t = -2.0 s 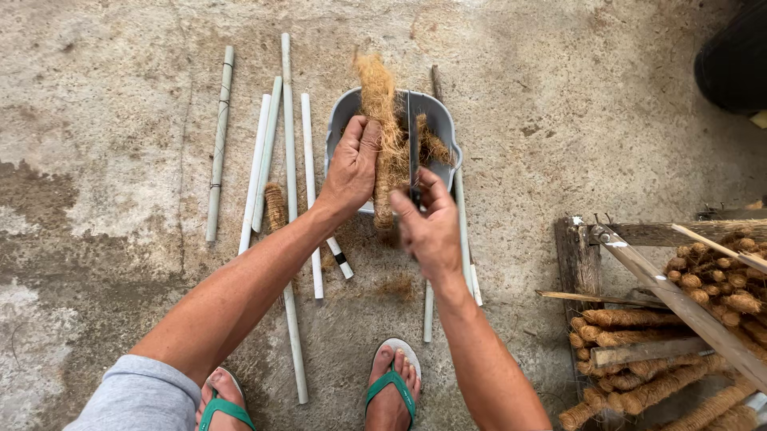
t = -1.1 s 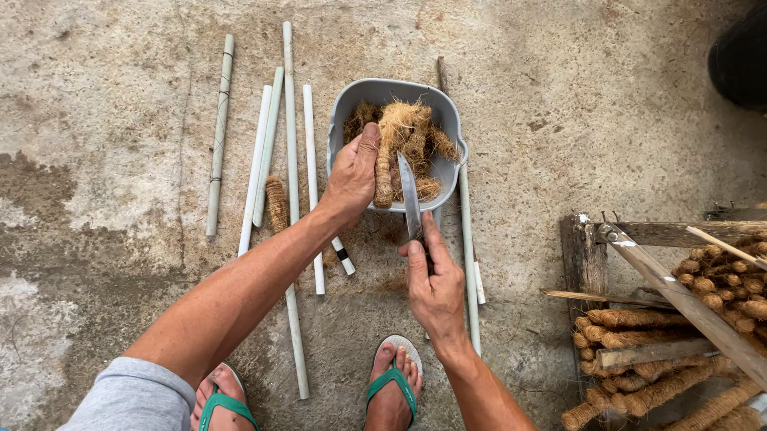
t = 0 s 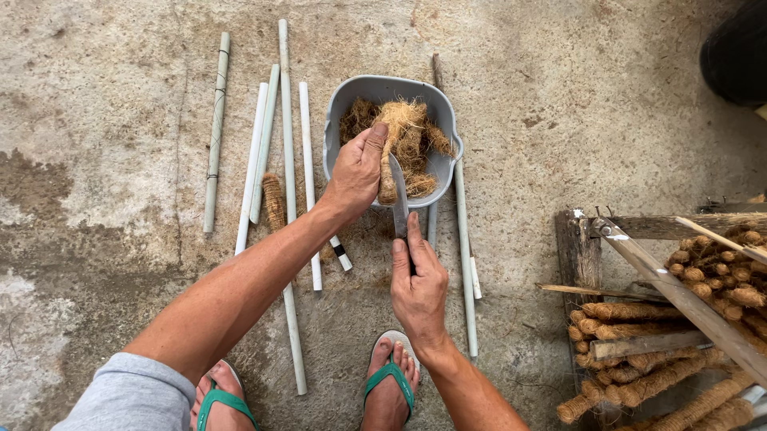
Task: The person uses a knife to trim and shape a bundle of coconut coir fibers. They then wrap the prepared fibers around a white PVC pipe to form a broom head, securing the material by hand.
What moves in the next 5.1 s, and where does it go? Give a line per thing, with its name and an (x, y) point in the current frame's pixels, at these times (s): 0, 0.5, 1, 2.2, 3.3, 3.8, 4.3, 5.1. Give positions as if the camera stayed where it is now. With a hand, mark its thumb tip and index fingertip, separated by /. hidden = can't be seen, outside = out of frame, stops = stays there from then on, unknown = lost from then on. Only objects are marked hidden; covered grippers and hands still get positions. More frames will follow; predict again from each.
tan coconut coir fiber bundle: (392, 144) (387, 137) (391, 139) (389, 144) (386, 156) (372, 139) (384, 141) (387, 149)
black-handled knife: (400, 218) (397, 217) (399, 217) (394, 190) (402, 141) (430, 150) (423, 161) (427, 172)
left hand: (381, 127)/(400, 145) (374, 124)/(391, 128) (377, 125)/(399, 136) (371, 113)/(384, 150) (369, 132)/(384, 164) (356, 123)/(371, 125) (364, 128)/(390, 148) (389, 177)/(394, 155)
right hand: (396, 243)/(410, 212) (397, 245)/(404, 213) (396, 243)/(407, 213) (391, 206)/(406, 179) (408, 165)/(410, 144) (434, 172)/(439, 151) (386, 197)/(399, 183) (397, 205)/(408, 191)

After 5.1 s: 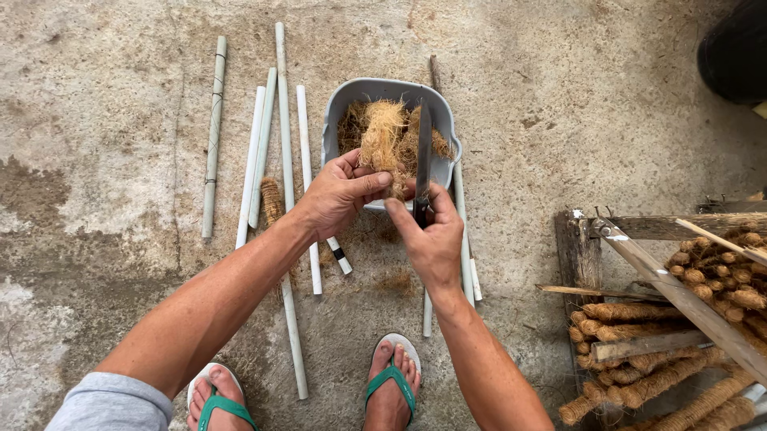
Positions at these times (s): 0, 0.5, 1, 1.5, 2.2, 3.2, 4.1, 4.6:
tan coconut coir fiber bundle: (382, 147) (369, 147) (362, 149) (367, 154) (359, 159) (351, 164) (353, 166) (346, 148)
black-handled knife: (423, 170) (412, 232) (404, 241) (405, 242) (401, 236) (411, 228) (384, 235) (378, 200)
left hand: (385, 176)/(389, 153) (366, 173)/(373, 162) (354, 175)/(351, 166) (364, 189)/(363, 171) (362, 188)/(364, 176) (346, 187)/(349, 182) (353, 187)/(355, 187) (352, 165)/(354, 169)
right hand: (393, 204)/(404, 190) (414, 256)/(428, 225) (407, 267)/(418, 237) (406, 265)/(418, 235) (405, 260)/(412, 232) (413, 259)/(421, 230) (387, 260)/(395, 233) (380, 224)/(385, 198)

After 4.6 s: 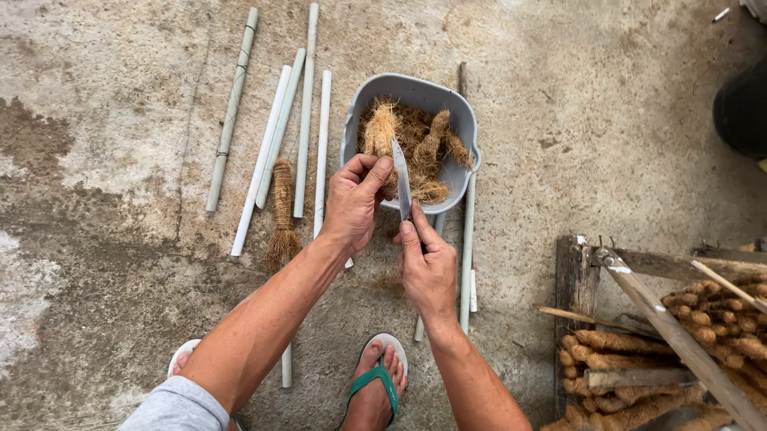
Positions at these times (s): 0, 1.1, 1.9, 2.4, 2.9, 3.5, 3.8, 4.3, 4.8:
tan coconut coir fiber bundle: (381, 144) (392, 156) (392, 163) (386, 153) (403, 183) (392, 165) (387, 163) (393, 167) (401, 184)
black-handled knife: (404, 201) (415, 239) (418, 236) (412, 222) (438, 159) (422, 229) (419, 241) (414, 237) (456, 166)
left hand: (384, 162)/(385, 166) (386, 181)/(389, 178) (397, 187)/(401, 189) (396, 179)/(400, 186) (404, 206)/(408, 211) (385, 188)/(392, 188) (382, 185)/(389, 185) (393, 193)/(401, 195) (396, 200)/(406, 199)
right hand: (403, 226)/(410, 200) (418, 266)/(429, 241) (415, 261)/(429, 234) (412, 244)/(417, 220) (445, 181)/(447, 159) (428, 257)/(437, 229) (422, 265)/(432, 239) (415, 255)/(424, 230) (451, 195)/(458, 171)

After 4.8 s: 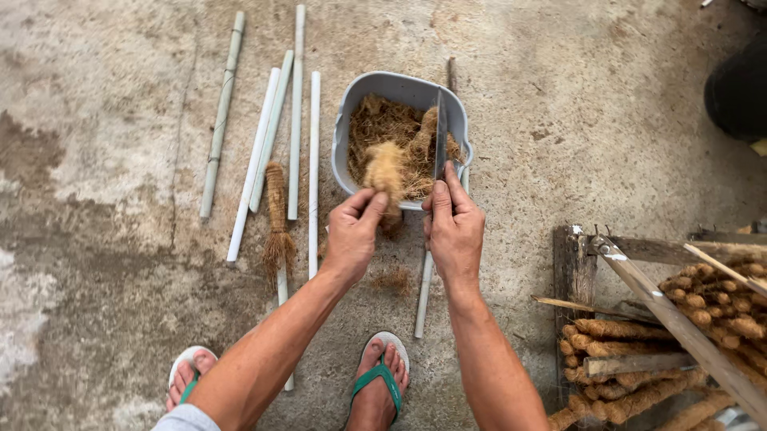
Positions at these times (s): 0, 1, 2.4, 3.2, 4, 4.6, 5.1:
tan coconut coir fiber bundle: (386, 182) (384, 178) (378, 164) (386, 153) (386, 158) (379, 145) (386, 145)
black-handled knife: (440, 162) (402, 271) stops
left hand: (382, 198)/(393, 197) (370, 201)/(379, 195) (383, 186)/(388, 190) (388, 175)/(392, 173) (385, 171)/(386, 174) (378, 150)/(377, 146) (374, 152)/(380, 142)
right hand: (435, 190)/(442, 166) (391, 206)/(392, 198) (388, 171)/(395, 157) (393, 161)/(398, 145) (400, 158)/(401, 143) (395, 151)/(396, 145) (387, 165)/(390, 145)

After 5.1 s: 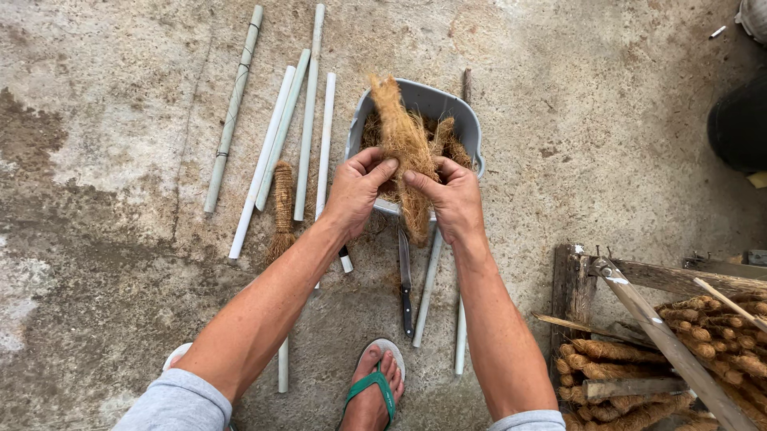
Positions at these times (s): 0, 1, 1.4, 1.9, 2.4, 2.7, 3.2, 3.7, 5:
tan coconut coir fiber bundle: (407, 156) (412, 165) (410, 159) (411, 174) (412, 172) (409, 179) (415, 174) (417, 168) (413, 163)
left hand: (395, 162)/(401, 151) (404, 184)/(391, 151) (403, 185)/(387, 154) (394, 183)/(383, 158) (402, 174)/(391, 162) (400, 178)/(400, 173) (396, 181)/(394, 170) (401, 179)/(410, 178) (402, 172)/(403, 170)
right hand: (408, 177)/(412, 156) (412, 189)/(435, 153) (410, 183)/(416, 179) (434, 173)/(436, 162) (413, 184)/(435, 156) (418, 184)/(431, 162) (417, 179)/(422, 168) (421, 169)/(426, 154) (421, 167)/(424, 159)

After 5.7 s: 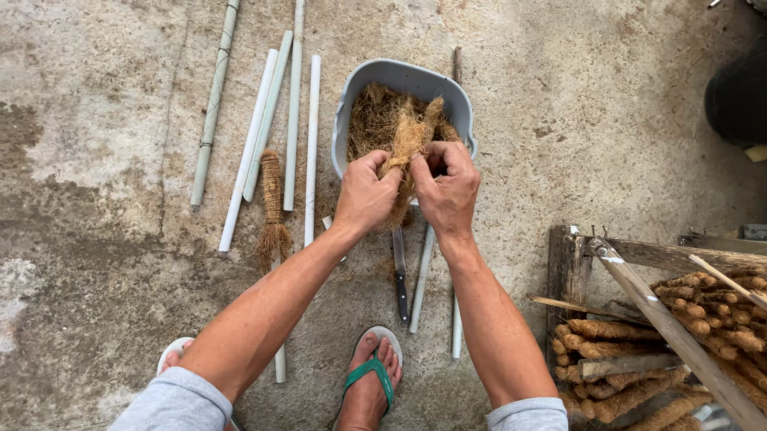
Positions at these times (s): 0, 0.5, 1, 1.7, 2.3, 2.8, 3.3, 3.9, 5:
tan coconut coir fiber bundle: (404, 156) (384, 160) (382, 161) (390, 163) (396, 174) (364, 151) (383, 154) (427, 181) (452, 174)
black-handled knife: (399, 269) (401, 265) (426, 263) (416, 221) (419, 164) (505, 190) (401, 262) (405, 269) (405, 269)
left hand: (396, 170)/(401, 172) (382, 157)/(383, 162) (381, 158)/(381, 157) (389, 169)/(391, 166) (394, 179)/(398, 177) (360, 151)/(362, 152) (381, 144)/(390, 144) (416, 172)/(422, 168) (408, 214)/(417, 180)
right hand: (418, 153)/(423, 152) (391, 277)/(406, 265) (413, 289)/(427, 268) (411, 252)/(420, 222) (418, 201)/(427, 177) (485, 223)/(496, 209) (397, 267)/(409, 249) (442, 173)/(445, 144) (493, 143)/(493, 128)

